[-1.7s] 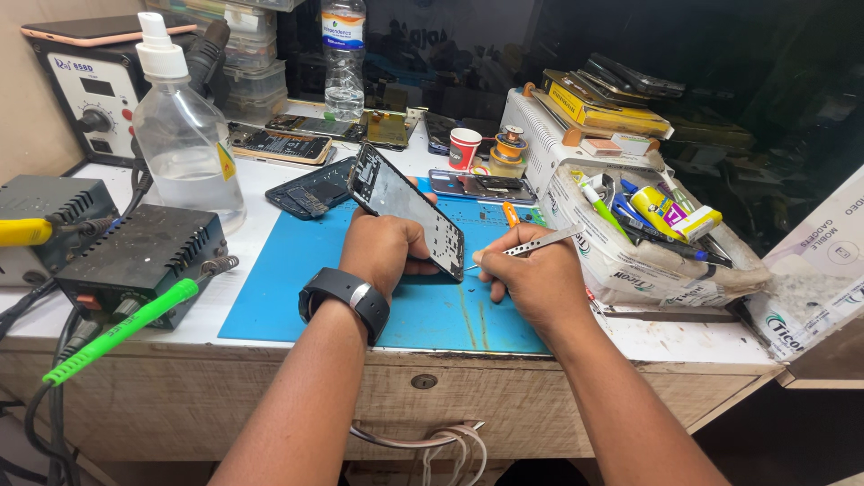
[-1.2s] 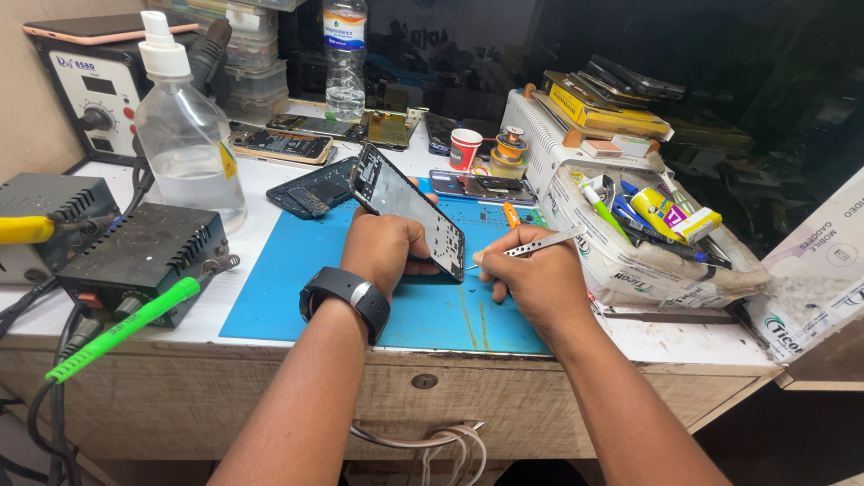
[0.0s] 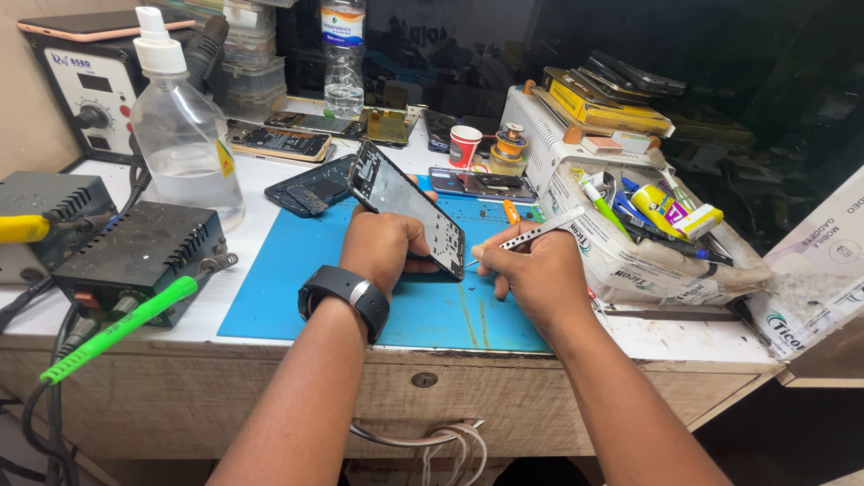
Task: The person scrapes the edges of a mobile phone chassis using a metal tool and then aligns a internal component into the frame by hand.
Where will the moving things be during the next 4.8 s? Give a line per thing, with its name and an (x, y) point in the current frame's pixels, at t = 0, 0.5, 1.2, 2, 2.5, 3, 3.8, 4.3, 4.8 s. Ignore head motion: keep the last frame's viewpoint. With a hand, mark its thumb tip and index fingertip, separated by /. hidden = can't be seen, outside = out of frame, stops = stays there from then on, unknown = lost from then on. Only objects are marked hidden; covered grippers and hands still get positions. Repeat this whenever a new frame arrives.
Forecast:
left hand: (423, 238)/(429, 194) (424, 240)/(423, 192) (423, 241)/(419, 190) (426, 237)/(420, 191) (418, 233)/(435, 214) (420, 227)/(437, 209) stops
right hand: (479, 254)/(491, 255) (478, 261)/(488, 263) (479, 262)/(484, 263) (481, 248)/(493, 247) (504, 241)/(509, 237) (495, 256)/(506, 257) (490, 252)/(501, 253) stops

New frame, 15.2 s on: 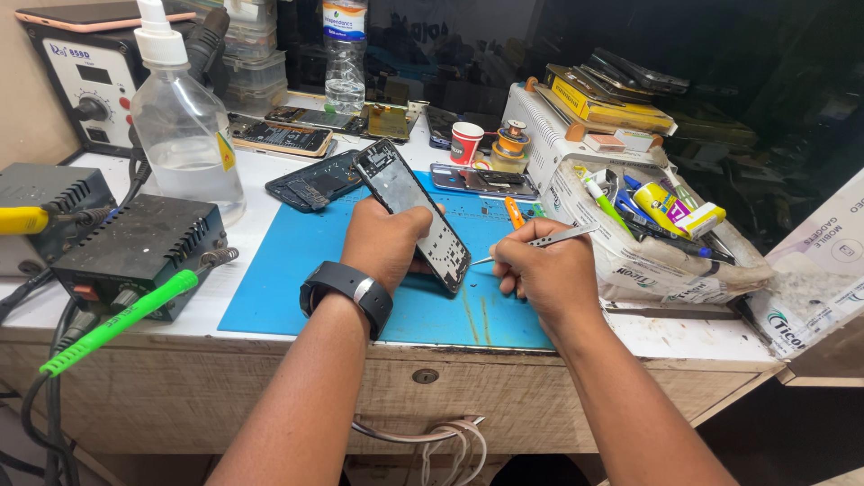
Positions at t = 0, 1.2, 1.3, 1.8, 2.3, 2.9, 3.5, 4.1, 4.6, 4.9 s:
right hand: (496, 248)/(503, 252) (496, 248)/(504, 253) (496, 249)/(503, 254) (497, 248)/(504, 252) (496, 249)/(503, 252) (496, 247)/(503, 251) (493, 244)/(501, 249) (499, 238)/(504, 241) (506, 223)/(512, 225) (508, 221)/(506, 210)

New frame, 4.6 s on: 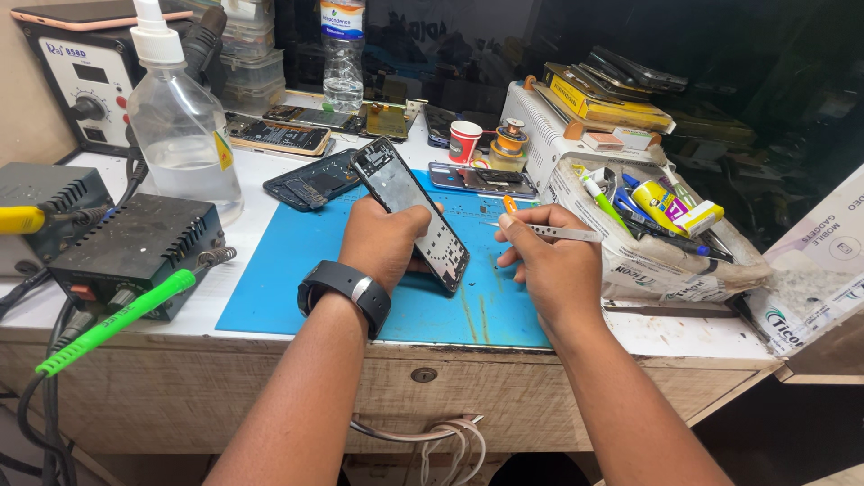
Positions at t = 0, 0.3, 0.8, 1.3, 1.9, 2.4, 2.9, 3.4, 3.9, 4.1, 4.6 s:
metal tweezers: (543, 231) (540, 228) (501, 248) (495, 246) (540, 225) (538, 237) (538, 237) (550, 231) (534, 242) (536, 245) (535, 233)
right hand: (504, 222)/(510, 224) (506, 220)/(505, 208) (474, 264)/(472, 247) (485, 244)/(478, 235) (504, 232)/(513, 219) (499, 243)/(504, 229) (496, 240)/(501, 229) (518, 212)/(516, 211) (508, 234)/(494, 233) (513, 238)/(510, 242) (507, 227)/(499, 222)

